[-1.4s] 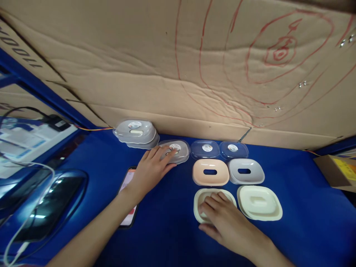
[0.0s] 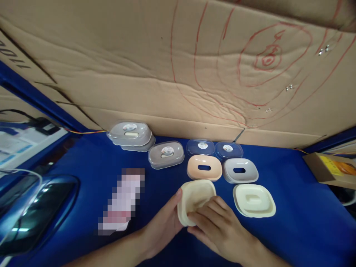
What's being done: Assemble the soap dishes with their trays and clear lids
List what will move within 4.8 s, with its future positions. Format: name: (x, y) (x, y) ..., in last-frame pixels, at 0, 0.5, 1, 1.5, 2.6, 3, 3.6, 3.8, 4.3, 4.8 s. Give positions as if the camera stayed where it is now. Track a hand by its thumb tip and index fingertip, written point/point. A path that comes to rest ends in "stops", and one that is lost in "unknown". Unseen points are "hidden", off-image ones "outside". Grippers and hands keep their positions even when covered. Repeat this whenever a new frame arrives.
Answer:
clear lid with round sticker: (201, 147) (201, 147) (201, 147) (201, 147) (188, 181) (186, 188) (188, 189) (188, 188) (200, 163) (198, 154)
peach slotted soap tray: (204, 168) (202, 167) (187, 187) (185, 190) (185, 192) (185, 191) (187, 191) (187, 189) (200, 166) (198, 156)
cream soap dish base: (196, 202) (194, 213) (188, 208) (189, 193) (189, 195) (188, 194) (189, 194) (189, 191) (201, 167) (199, 157)
left hand: (183, 185)/(203, 190) (186, 188)/(201, 198) (173, 174)/(193, 179) (175, 177)/(191, 178) (175, 177)/(191, 179) (174, 176)/(193, 179) (173, 176)/(192, 179) (175, 176)/(191, 177) (177, 179)/(192, 183) (182, 182)/(193, 192)
right hand: (191, 230)/(189, 220) (211, 181)/(204, 173) (203, 203)/(193, 199) (201, 201)/(194, 189) (202, 192)/(193, 176) (198, 202)/(189, 190) (196, 205)/(188, 191) (197, 204)/(189, 188) (207, 176)/(199, 165) (209, 178)/(204, 158)

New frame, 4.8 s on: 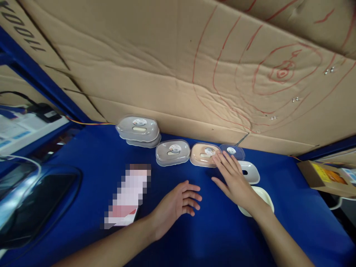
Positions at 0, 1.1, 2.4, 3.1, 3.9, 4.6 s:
clear lid with round sticker: (233, 152) (233, 152) (233, 152) (233, 159) (219, 184) (202, 184)
grey slotted soap tray: (246, 173) (243, 171) (199, 186) (202, 192) (206, 195) (201, 188)
cream soap dish base: (259, 201) (202, 193) (199, 191) (202, 196) (206, 198) (200, 193)
left hand: (189, 180)/(200, 190) (186, 179)/(201, 182) (186, 176)/(199, 178) (187, 179)/(199, 181) (191, 181)/(204, 187) (192, 182)/(201, 179)
right hand: (215, 177)/(212, 158) (229, 188)/(229, 173) (210, 202)/(205, 184) (228, 172)/(228, 158) (220, 188)/(217, 179) (208, 205)/(203, 189)

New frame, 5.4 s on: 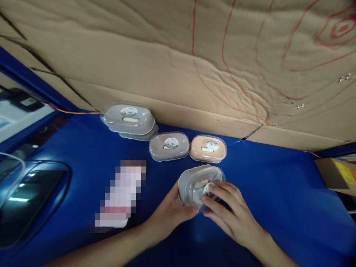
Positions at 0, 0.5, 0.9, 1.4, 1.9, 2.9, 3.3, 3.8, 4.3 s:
clear lid with round sticker: (205, 189) (206, 187) (203, 185) (202, 187) (202, 190) (200, 190) (198, 188) (204, 188) (249, 152)
grey slotted soap tray: (200, 185) (202, 185) (200, 185) (200, 185) (199, 186) (199, 192) (198, 194) (203, 196) (247, 156)
cream soap dish base: (201, 186) (202, 186) (200, 186) (200, 186) (199, 188) (199, 193) (198, 194) (203, 197) (245, 160)
left hand: (200, 206)/(200, 177) (200, 206)/(201, 179) (200, 201)/(199, 177) (196, 194)/(197, 176) (197, 199)/(197, 177) (192, 187)/(198, 179) (187, 178)/(199, 182) (184, 176)/(202, 188) (199, 210)/(203, 199)
right hand: (209, 211)/(203, 200) (209, 211)/(202, 201) (208, 210)/(201, 198) (208, 208)/(199, 199) (207, 208)/(195, 204) (205, 210)/(199, 193) (212, 211)/(204, 197) (210, 213)/(211, 190) (245, 165)/(259, 150)

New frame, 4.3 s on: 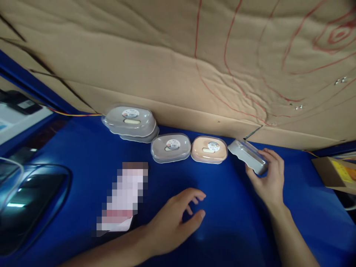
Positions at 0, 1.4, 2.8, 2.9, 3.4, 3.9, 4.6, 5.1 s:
clear lid with round sticker: (171, 146) (194, 166) (193, 155) stops
clear lid with round sticker: (250, 152) (261, 152) (262, 156) stops
grey slotted soap tray: (171, 149) (191, 167) (188, 193) (188, 193) (193, 185) (201, 198) (189, 179) (187, 177)
grey slotted soap tray: (248, 156) (261, 156) stops
cream soap dish base: (246, 160) hidden (259, 159) stops
cream soap dish base: (169, 150) (190, 167) (187, 192) (187, 192) (190, 184) (198, 203) (191, 212) (183, 213)
left hand: (203, 211)/(206, 200) (187, 174)/(192, 160) (186, 162)/(186, 139) (187, 162)/(186, 138) (193, 201)/(195, 167) (205, 197)/(202, 183) (183, 196)/(191, 179) (180, 194)/(191, 181)
right hand: (246, 165)/(260, 150) (239, 166)/(241, 151) (200, 215)/(190, 214) (201, 213)/(190, 212) (206, 210)/(203, 199) (216, 207)/(209, 211) (209, 234)/(203, 236) (193, 242)/(196, 245)

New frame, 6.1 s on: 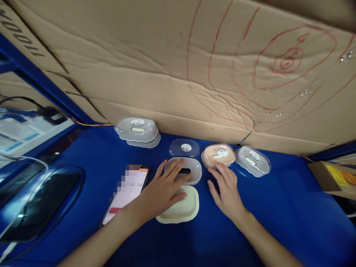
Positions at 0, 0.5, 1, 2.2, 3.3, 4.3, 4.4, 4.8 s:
clear lid with round sticker: (219, 154) (215, 166) (218, 164) (219, 159) (215, 154) stops
peach slotted soap tray: (218, 156) (214, 169) (217, 167) (205, 191) (209, 193) (215, 177) stops
cream soap dish base: (217, 157) (214, 169) (217, 168) (196, 200) (198, 204) (212, 219) (211, 217) (212, 209)
left hand: (184, 190)/(192, 176) (185, 188)/(193, 175) (179, 182)/(186, 177) (196, 217)/(195, 170) (198, 219)/(196, 170) (201, 242)/(207, 199) (201, 239)/(206, 199) (203, 231)/(206, 192)
right hand: (212, 183)/(208, 170) (213, 184)/(212, 166) (218, 177)/(222, 158) (222, 170)/(224, 156) (217, 215)/(208, 180) (223, 183)/(220, 171) (231, 173)/(230, 161) (239, 166)/(244, 154)

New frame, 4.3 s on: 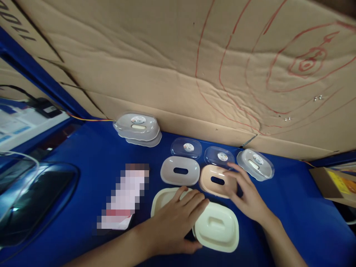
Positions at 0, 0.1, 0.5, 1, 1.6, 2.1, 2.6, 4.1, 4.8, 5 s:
clear lid with round sticker: (256, 162) (256, 162) (253, 163) (250, 163) (251, 161) (223, 186) (216, 198) (250, 163) stops
grey slotted soap tray: (255, 165) (255, 165) (253, 166) (249, 166) (249, 163) (221, 186) (213, 198) (212, 198) (236, 181) (257, 179)
cream soap dish base: (216, 226) (216, 224) (216, 217) (217, 217) (217, 217) (221, 223) stops
cream soap dish base: (254, 165) (254, 166) (252, 167) (250, 168) (237, 176) (221, 185) (212, 197) (211, 198) (213, 205) (217, 215)
left hand: (203, 249)/(209, 204) (202, 246)/(209, 203) (205, 237)/(209, 196) (206, 242)/(209, 197) (208, 235)/(206, 208) (208, 227)/(195, 169) (209, 229)/(201, 177) (206, 223)/(198, 175) (208, 234)/(201, 177) (211, 251)/(211, 187)
right hand: (226, 187)/(223, 174) (234, 177)/(234, 164) (242, 170)/(247, 157) (245, 171)/(255, 156) (244, 167)/(256, 154) (219, 208)/(226, 176) (218, 230)/(218, 187) (215, 228)/(213, 182) (245, 200)/(235, 171) (256, 193)/(259, 171)

